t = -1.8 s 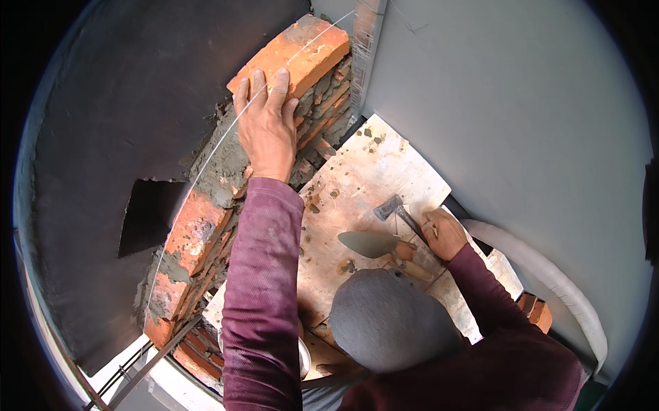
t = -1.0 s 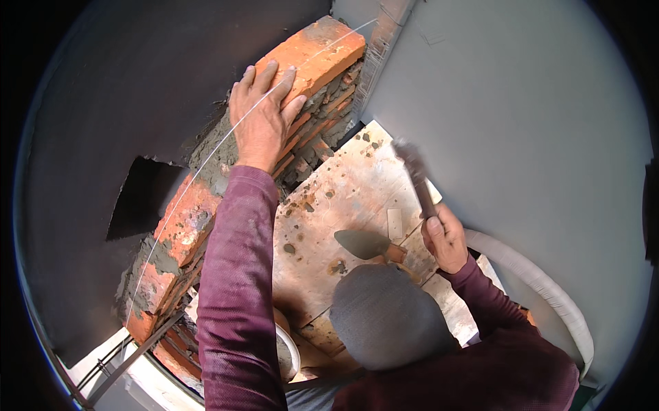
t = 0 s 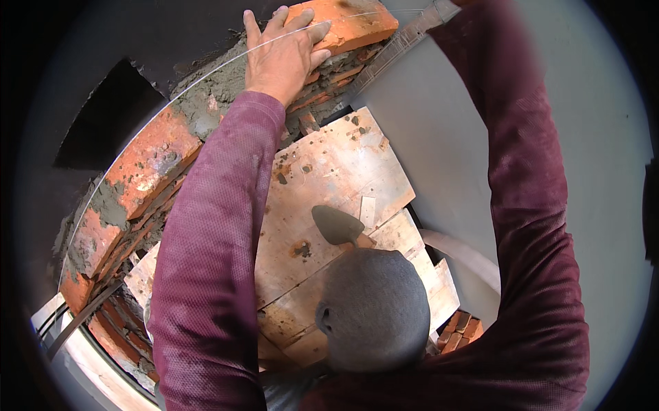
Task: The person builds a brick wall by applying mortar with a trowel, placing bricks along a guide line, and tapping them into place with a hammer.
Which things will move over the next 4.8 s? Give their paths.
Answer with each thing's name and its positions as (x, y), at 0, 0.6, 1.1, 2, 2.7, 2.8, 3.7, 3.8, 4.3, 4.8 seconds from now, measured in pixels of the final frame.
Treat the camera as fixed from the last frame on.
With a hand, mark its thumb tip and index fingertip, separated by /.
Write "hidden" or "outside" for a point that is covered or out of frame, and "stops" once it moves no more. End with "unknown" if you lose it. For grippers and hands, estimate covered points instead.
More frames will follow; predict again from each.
left hand: (324, 50)/(324, 22) (325, 50)/(320, 28) (329, 50)/(324, 27) (324, 61)/(331, 22) (330, 56)/(332, 21) (326, 52)/(325, 22) (314, 45)/(306, 22) (317, 45)/(309, 22) (313, 44)/(308, 25) (312, 43)/(309, 24)

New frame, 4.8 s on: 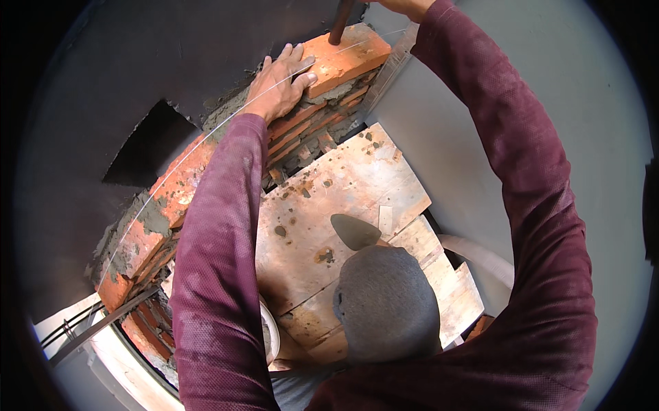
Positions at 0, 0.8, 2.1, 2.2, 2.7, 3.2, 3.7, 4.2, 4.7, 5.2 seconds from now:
brick hammer with dark handle: (342, 17) (395, 208) (403, 230) stops
trowel with wooden handle: (358, 233) (358, 233) (314, 122) (292, 128) (359, 171) (375, 132) (329, 115) (323, 127) (320, 127) (249, 235)
left hand: (313, 73)/(310, 56) (254, 332)/(249, 302) (232, 393)/(213, 359) (230, 388)/(214, 356) (201, 373)/(193, 344) (199, 386)/(190, 358) (207, 381)/(198, 358) (222, 381)/(210, 358) (237, 388)/(222, 360) (183, 362)/(188, 347)
right hand: outside (397, 220)/(404, 215) (266, 152)/(292, 140) (251, 164)/(276, 149) (357, 202)/(343, 190) (312, 155)/(335, 141) (329, 128)/(312, 131) (315, 152)/(296, 161) (317, 152)/(299, 162) (306, 261)/(307, 239)

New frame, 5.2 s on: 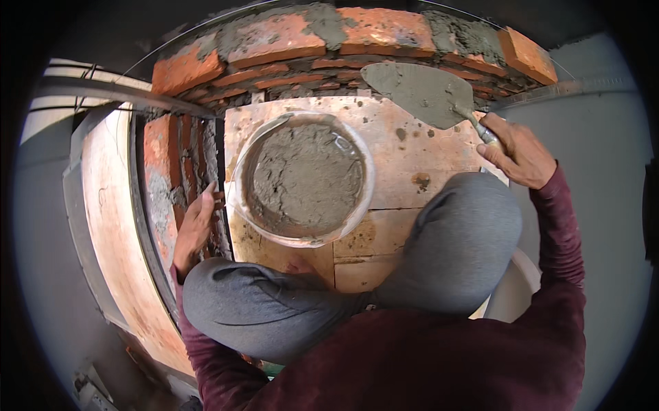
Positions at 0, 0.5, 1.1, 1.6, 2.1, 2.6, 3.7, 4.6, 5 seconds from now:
trowel with wooden handle: (432, 100) (343, 188) (314, 188) (324, 191) (342, 202) (434, 66) (473, 58) (487, 49) (481, 77)
left hand: (207, 194)/(216, 187) (245, 191)/(255, 178) (251, 201)/(253, 175) (255, 205)/(256, 180) (248, 205)/(247, 185) (141, 242)/(167, 197) (301, 278)/(269, 221) (191, 261)/(208, 208) (224, 216)/(231, 204)
right hand: (476, 149)/(480, 136) (363, 202)/(369, 183) (343, 201)/(351, 186) (354, 216)/(357, 194) (369, 219)/(369, 211) (482, 104)/(479, 99) (500, 84)/(500, 93) (506, 76)/(509, 78) (516, 103)/(519, 106)

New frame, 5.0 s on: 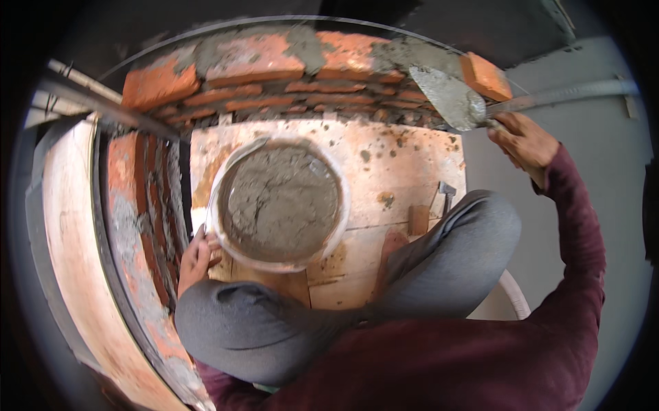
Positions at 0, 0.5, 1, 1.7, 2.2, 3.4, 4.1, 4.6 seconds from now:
trowel with wooden handle: (458, 104) (272, 186) (308, 207) (314, 226) (374, 134) (433, 79) (408, 93) (424, 84)
left hand: (201, 237)/(204, 224) (237, 225)/(232, 203) (238, 230)/(236, 207) (240, 235)/(235, 210) (119, 273)/(142, 225) (331, 338)/(324, 285) (326, 348)/(301, 314) outside
right hand: (490, 127)/(490, 129) (330, 187)/(309, 167) (350, 228)/(351, 208) (346, 248)/(339, 230) (428, 162)/(423, 158) (455, 97)/(460, 102) (427, 108)/(420, 127) (438, 111)/(440, 118)

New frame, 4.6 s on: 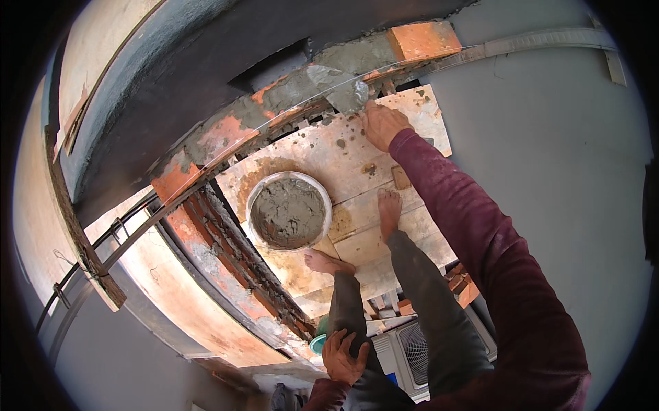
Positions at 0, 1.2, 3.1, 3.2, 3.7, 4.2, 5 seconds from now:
trowel with wooden handle: (347, 95) (312, 208) (374, 39) (378, 41) (364, 84) (331, 111) (346, 104)
left hand: (367, 346)/(354, 335) (377, 345)/(366, 333) (389, 335)/(378, 328) (390, 336)/(378, 328) (382, 338)/(371, 331) (375, 341)/(365, 332) (374, 340)/(363, 332)
right hand: (364, 118)/(373, 116) (346, 219)/(344, 211) (431, 71)/(420, 55) (434, 75)/(424, 58) (378, 100)/(375, 114) (343, 129)/(341, 137) (362, 133)/(368, 131)

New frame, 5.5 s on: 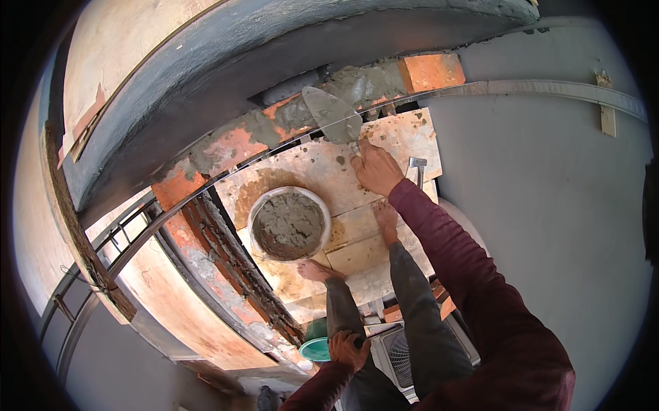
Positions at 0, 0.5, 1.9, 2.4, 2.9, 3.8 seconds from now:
trowel with wooden handle: (339, 121) (391, 114) (379, 138) (270, 181) (309, 215) (306, 233)
left hand: (368, 344)/(357, 336) (367, 344)/(357, 337) (370, 348)/(361, 340) (369, 348)/(360, 339) (387, 332)/(376, 324) (412, 294)/(409, 309)
right hand: (355, 157)/(361, 152) (398, 141)/(403, 142) (380, 153)/(372, 165) (280, 177)/(266, 192) (350, 228)/(345, 217) (322, 237)/(322, 222)

